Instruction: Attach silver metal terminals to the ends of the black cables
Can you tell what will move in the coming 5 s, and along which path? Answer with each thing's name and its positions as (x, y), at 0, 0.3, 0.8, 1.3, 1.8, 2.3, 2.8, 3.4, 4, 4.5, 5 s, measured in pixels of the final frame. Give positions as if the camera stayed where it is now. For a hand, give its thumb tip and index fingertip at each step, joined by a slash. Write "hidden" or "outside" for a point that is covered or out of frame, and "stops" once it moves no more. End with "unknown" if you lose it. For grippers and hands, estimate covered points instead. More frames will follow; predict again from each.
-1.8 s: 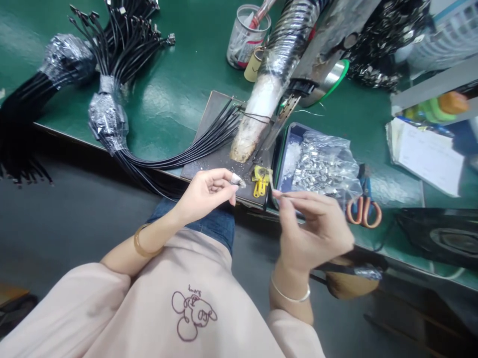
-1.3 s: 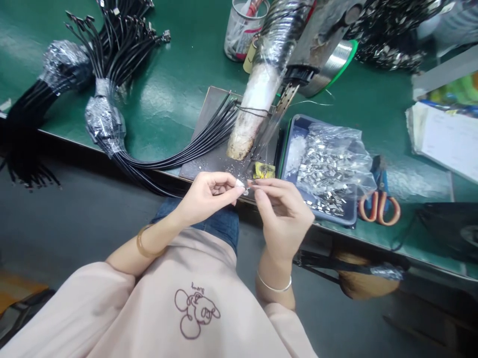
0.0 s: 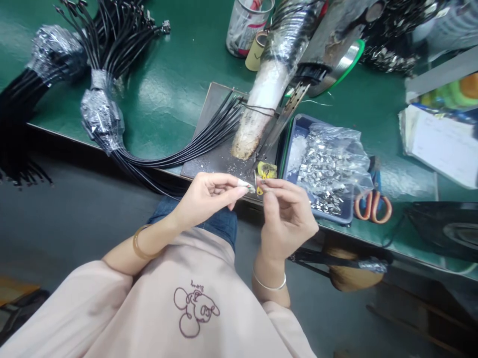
black cable: (224, 187) (224, 185) (225, 183) (228, 176) (230, 175) (230, 176) (229, 178) (227, 176) (229, 179) stops
silver metal terminal: (251, 188) (250, 187) (250, 182) (250, 178) stops
thin solder wire strand: (255, 178) (268, 169) (272, 166) (275, 163) (278, 160) (272, 157) (274, 158) hidden hidden (269, 159) (272, 158)
left hand: (255, 193)/(247, 197) (249, 191)/(245, 194) (250, 184)/(244, 192) (248, 177)/(247, 180) (248, 177)/(247, 180) (247, 177)/(248, 180) (250, 179)/(246, 183) (246, 179)/(248, 182) (251, 179)/(247, 182) stops
right hand: (263, 193)/(262, 192) (254, 197)/(256, 196) (252, 191)/(252, 195) (251, 186)/(248, 191) (252, 185)/(249, 191) (252, 182)/(250, 185) (252, 185)/(252, 191) (252, 185)/(252, 194) (254, 185)/(254, 193) (252, 182)/(250, 185) (251, 185)/(250, 192)

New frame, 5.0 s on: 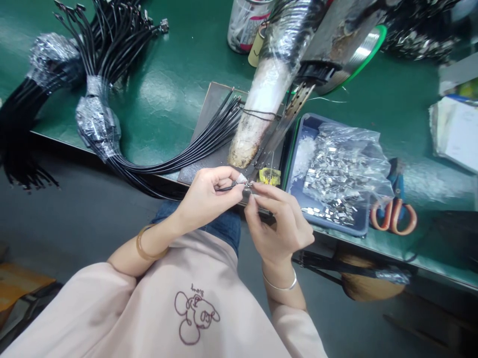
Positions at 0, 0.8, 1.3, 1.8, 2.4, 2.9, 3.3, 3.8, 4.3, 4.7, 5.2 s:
black cable: (225, 189) (223, 191) (222, 192) (224, 191) (221, 193) (221, 193) (220, 192) (220, 193) (221, 195) (223, 200) (222, 195)
silver metal terminal: (249, 185) (248, 185) (247, 190) (249, 184) (246, 188) (249, 186) (249, 183) (248, 183) (247, 187) (249, 200) (247, 186)
left hand: (247, 187)/(241, 192) (246, 188)/(240, 193) (245, 189)/(237, 195) (245, 187)/(240, 191) (244, 187)/(236, 193) (248, 192)/(240, 195) (248, 190)/(242, 192) (250, 190)/(240, 190) (246, 192)/(239, 195) (247, 203)/(240, 205) (243, 191)/(240, 195)

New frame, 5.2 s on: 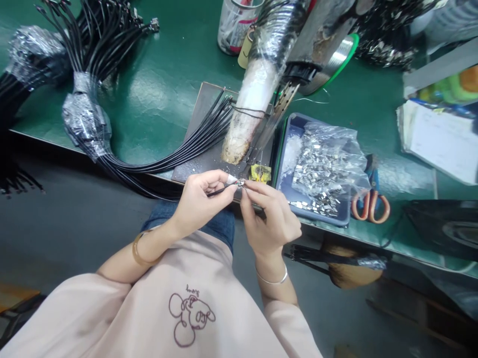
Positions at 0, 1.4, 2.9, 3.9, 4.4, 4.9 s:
black cable: (217, 192) (217, 191) (213, 191) (216, 189) (214, 201) (212, 206)
silver metal terminal: (241, 182) (242, 180) (239, 184) (240, 180) (245, 198) (239, 196)
left hand: (237, 187)/(235, 191) (238, 185)/(240, 189) (237, 186)/(235, 192) (235, 183)/(235, 189) (237, 199)/(232, 210) (229, 203)/(227, 210)
right hand: (242, 191)/(241, 195) (244, 188)/(244, 194) (240, 194)/(240, 203) (241, 191)/(242, 200) (250, 196)/(251, 200) (239, 200)/(236, 206)

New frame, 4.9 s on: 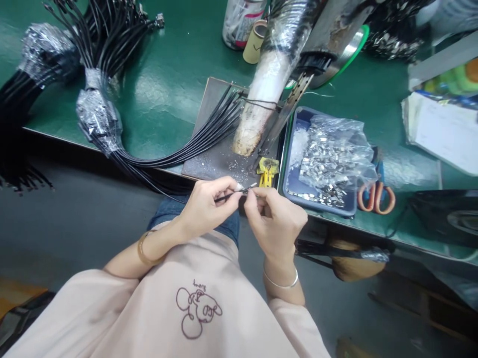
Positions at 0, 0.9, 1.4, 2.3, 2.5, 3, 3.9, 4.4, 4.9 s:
black cable: (223, 198) (223, 185) (234, 191) (230, 193) (224, 189) (228, 176) (228, 177) (218, 195) hidden
silver metal terminal: (250, 187) (250, 180) (258, 180) (256, 183) (254, 182) (254, 173) (251, 175) (241, 194) hidden
thin solder wire strand: hidden (324, 154) (283, 145) (278, 150) (281, 156) hidden hidden (288, 148) (387, 217)
left hand: (241, 195)/(238, 202) (248, 190)/(243, 193) (244, 189)/(240, 198) (250, 191)/(253, 190) (249, 187)/(250, 190) (250, 178)/(248, 182) (247, 178)/(244, 183) (236, 194)/(232, 197) (213, 156)/(218, 159)
right hand: (250, 192)/(247, 198) (322, 175)/(327, 181) (262, 183)/(252, 191) (256, 187)/(253, 195) (280, 187)/(276, 183) (256, 181)/(255, 187) (254, 182)/(254, 191) (294, 184)/(299, 185) (360, 217)/(365, 221)

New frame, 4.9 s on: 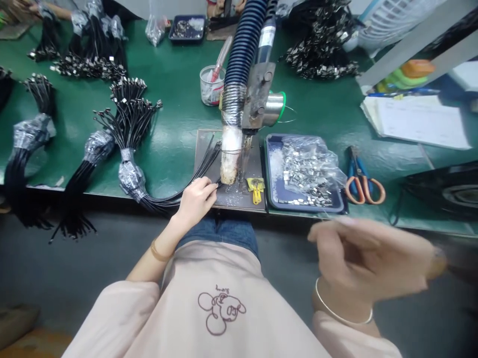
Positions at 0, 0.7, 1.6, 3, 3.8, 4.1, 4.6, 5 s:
black cable: (213, 183) (208, 195) (227, 208) (226, 206) (221, 204) (223, 202) (225, 197) (225, 196)
silver metal terminal: hidden (306, 191) (292, 191) (244, 200) (240, 199) (242, 200) (242, 194) (241, 192)
thin solder wire strand: (323, 213) (280, 141) (266, 152) hidden hidden hidden hidden hidden
left hand: (213, 187)/(218, 187) (226, 200)/(224, 196) (251, 212)/(244, 214) (248, 207)/(242, 209) (245, 205)/(238, 203) (247, 202)/(240, 204) (248, 197)/(240, 200) (247, 194)/(240, 197)
right hand: (310, 216)/(312, 218) (310, 193)/(313, 197) (289, 191)/(295, 195) (246, 202)/(244, 205) (256, 202)/(252, 202) (251, 202)/(249, 204) (246, 202)/(242, 207) (246, 201)/(242, 205)

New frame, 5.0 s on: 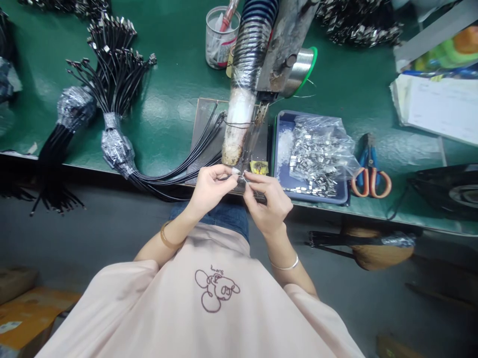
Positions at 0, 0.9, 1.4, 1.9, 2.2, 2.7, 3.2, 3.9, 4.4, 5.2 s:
black cable: (223, 178) (222, 179) (222, 179) (222, 180) (222, 181) (226, 189) (220, 193) (226, 205) (222, 187) (229, 195)
silver metal terminal: (242, 175) (241, 177) (241, 176) (241, 177) (242, 177) (246, 182) (243, 185) (249, 211) (243, 182) (248, 184)
thin solder wire strand: hidden hidden hidden hidden hidden hidden hidden (277, 131) (276, 143) (264, 151)
left hand: (248, 178)/(240, 180) (243, 180)/(239, 180) (243, 179)/(239, 180) (239, 181)/(240, 182) (240, 182)/(239, 181) (243, 188)/(240, 187) (241, 192)/(235, 197) (248, 214)/(242, 220) (247, 189)/(236, 190) (239, 194)/(236, 197)
right hand: (246, 185)/(242, 189) (245, 185)/(242, 191) (245, 183)/(244, 189) (245, 182)/(242, 186) (245, 184)/(244, 191) (251, 180)/(249, 184) (247, 190)/(247, 193) (286, 160)/(286, 164) (288, 177)/(290, 181) (251, 186)/(246, 196)

